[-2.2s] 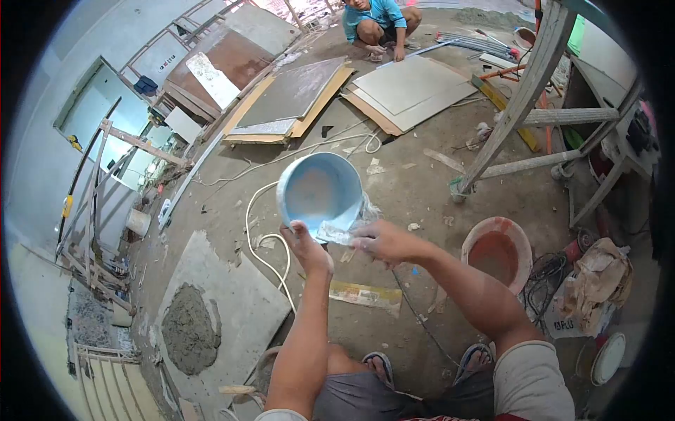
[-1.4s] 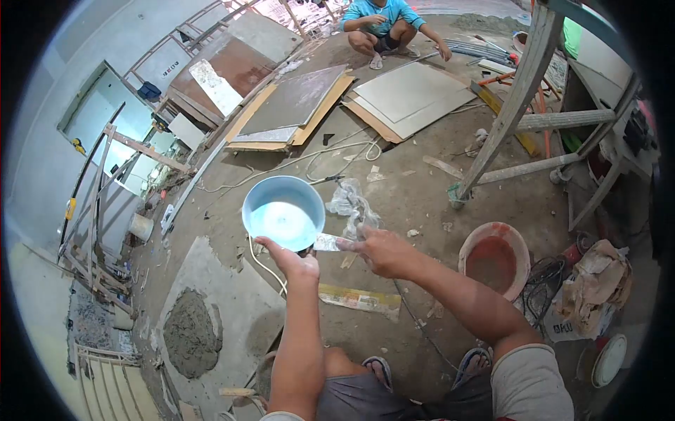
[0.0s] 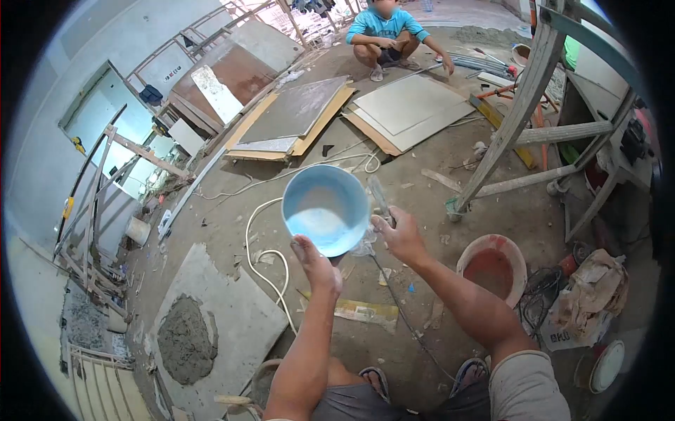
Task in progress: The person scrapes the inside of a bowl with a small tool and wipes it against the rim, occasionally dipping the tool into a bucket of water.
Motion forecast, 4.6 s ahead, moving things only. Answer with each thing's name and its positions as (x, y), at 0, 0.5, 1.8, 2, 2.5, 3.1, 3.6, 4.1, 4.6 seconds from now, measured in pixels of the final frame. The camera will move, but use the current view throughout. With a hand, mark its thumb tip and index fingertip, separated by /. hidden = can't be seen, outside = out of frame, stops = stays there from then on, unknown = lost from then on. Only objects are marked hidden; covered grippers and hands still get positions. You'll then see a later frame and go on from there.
light blue plastic bowl: (326, 210) (345, 218) (341, 220) (334, 219) (333, 214) (330, 217) (340, 215) (349, 217) (343, 215)
small metal putty knife: (382, 203) (393, 196) (356, 265) (353, 250) (343, 255) (368, 219) (367, 226) (363, 246) (364, 241)
left hand: (294, 230)/(297, 226) (321, 222)/(322, 217) (331, 232)/(316, 226) (319, 230)/(307, 224) (310, 237)/(303, 220) (296, 232)/(300, 222) (318, 236)/(307, 223) (334, 236)/(318, 222) (330, 236)/(312, 222)
right hand: (375, 216)/(380, 217) (392, 210)/(393, 200) (355, 263)/(364, 280) (356, 252)/(366, 261) (350, 256)/(351, 273) (376, 233)/(381, 224) (373, 235)/(379, 236) (364, 243)/(370, 245) (364, 245)/(370, 254)

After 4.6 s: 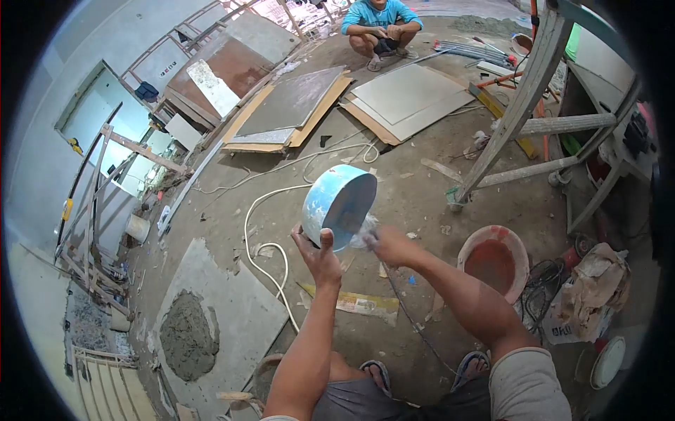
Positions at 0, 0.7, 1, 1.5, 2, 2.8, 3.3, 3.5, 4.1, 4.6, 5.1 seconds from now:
light blue plastic bowl: (340, 207) (338, 209) (337, 210) (323, 207) (329, 209) (332, 209) (324, 207) (332, 203) (333, 210) (328, 206) (327, 210)
small metal putty knife: (362, 234) (355, 239) (351, 244) (360, 222) (355, 233) (343, 243) (351, 227) (359, 220) (342, 253) (349, 242) (363, 216)
left hand: (326, 230)/(308, 215) (323, 227)/(312, 218) (321, 226)/(309, 217) (300, 227)/(297, 215) (306, 231)/(299, 215) (301, 235)/(281, 219) (295, 235)/(294, 217) (305, 227)/(299, 214) (318, 230)/(309, 220) (311, 229)/(304, 218) (302, 222)/(301, 216)
right hand: (362, 238)/(369, 247) (359, 245)/(366, 244) (354, 249)/(360, 251) (361, 235)/(369, 234) (361, 237)/(370, 237) (351, 253)/(358, 264) (356, 234)/(355, 238) (362, 227)/(362, 211) (348, 257)/(351, 267) (350, 247)/(350, 252) (370, 226)/(373, 208)

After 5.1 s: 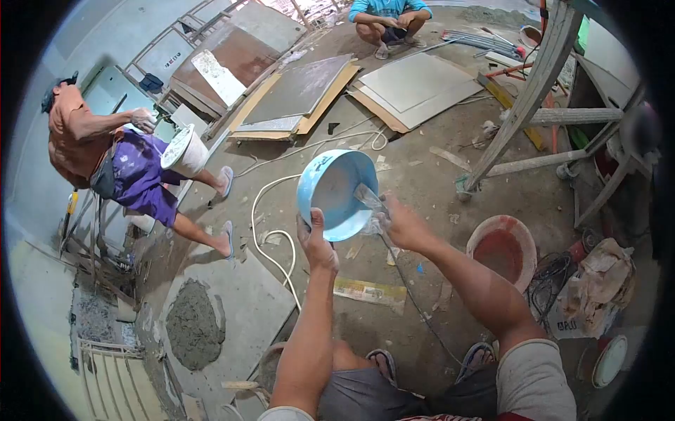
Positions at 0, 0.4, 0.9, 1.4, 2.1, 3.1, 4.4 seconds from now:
small metal putty knife: (373, 202) (364, 226) (364, 226) (371, 217) (365, 220) (368, 213) (343, 228)
left hand: (313, 206)/(311, 201) (327, 211)/(323, 206) (321, 208)/(314, 202) (337, 209)/(323, 203) (322, 214)/(310, 205) (319, 212)/(311, 205) unknown
right hand: (380, 212)/(384, 194) (371, 238)/(375, 236) (372, 237)/(374, 234) (377, 224)/(379, 216) (369, 228)/(373, 225) (377, 224)/(380, 219) (371, 246)/(350, 219)

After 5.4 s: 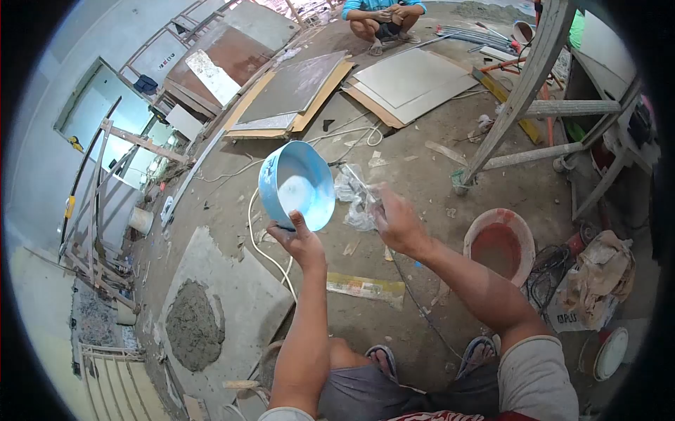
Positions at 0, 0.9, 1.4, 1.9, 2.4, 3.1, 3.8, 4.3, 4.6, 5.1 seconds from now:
light blue plastic bowl: (296, 187) (337, 190) (362, 196) (368, 210) (371, 208) (357, 198) (365, 201) (371, 200) (373, 202) (368, 200)
small metal putty knife: (363, 186) (395, 171) (403, 164) (397, 166) (403, 168) (351, 213) (351, 211) (368, 188) (370, 192) (361, 211)
left hand: (292, 209)/(282, 212) (304, 205)/(311, 202) (339, 199)/(330, 199) (335, 202)/(329, 207) (347, 203)/(343, 202) (329, 199)/(333, 201) (333, 201)/(342, 197) (345, 200)/(350, 198) (348, 200)/(352, 198) (341, 200)/(345, 197)
right hand: (374, 203)/(373, 187) (381, 186)/(386, 186) (397, 180)/(402, 177) (394, 181)/(406, 181) (404, 181)/(407, 180) (371, 236)/(359, 216) (365, 224)/(355, 209) (375, 210)/(370, 194) (374, 212)/(368, 196) (374, 218)/(366, 205)

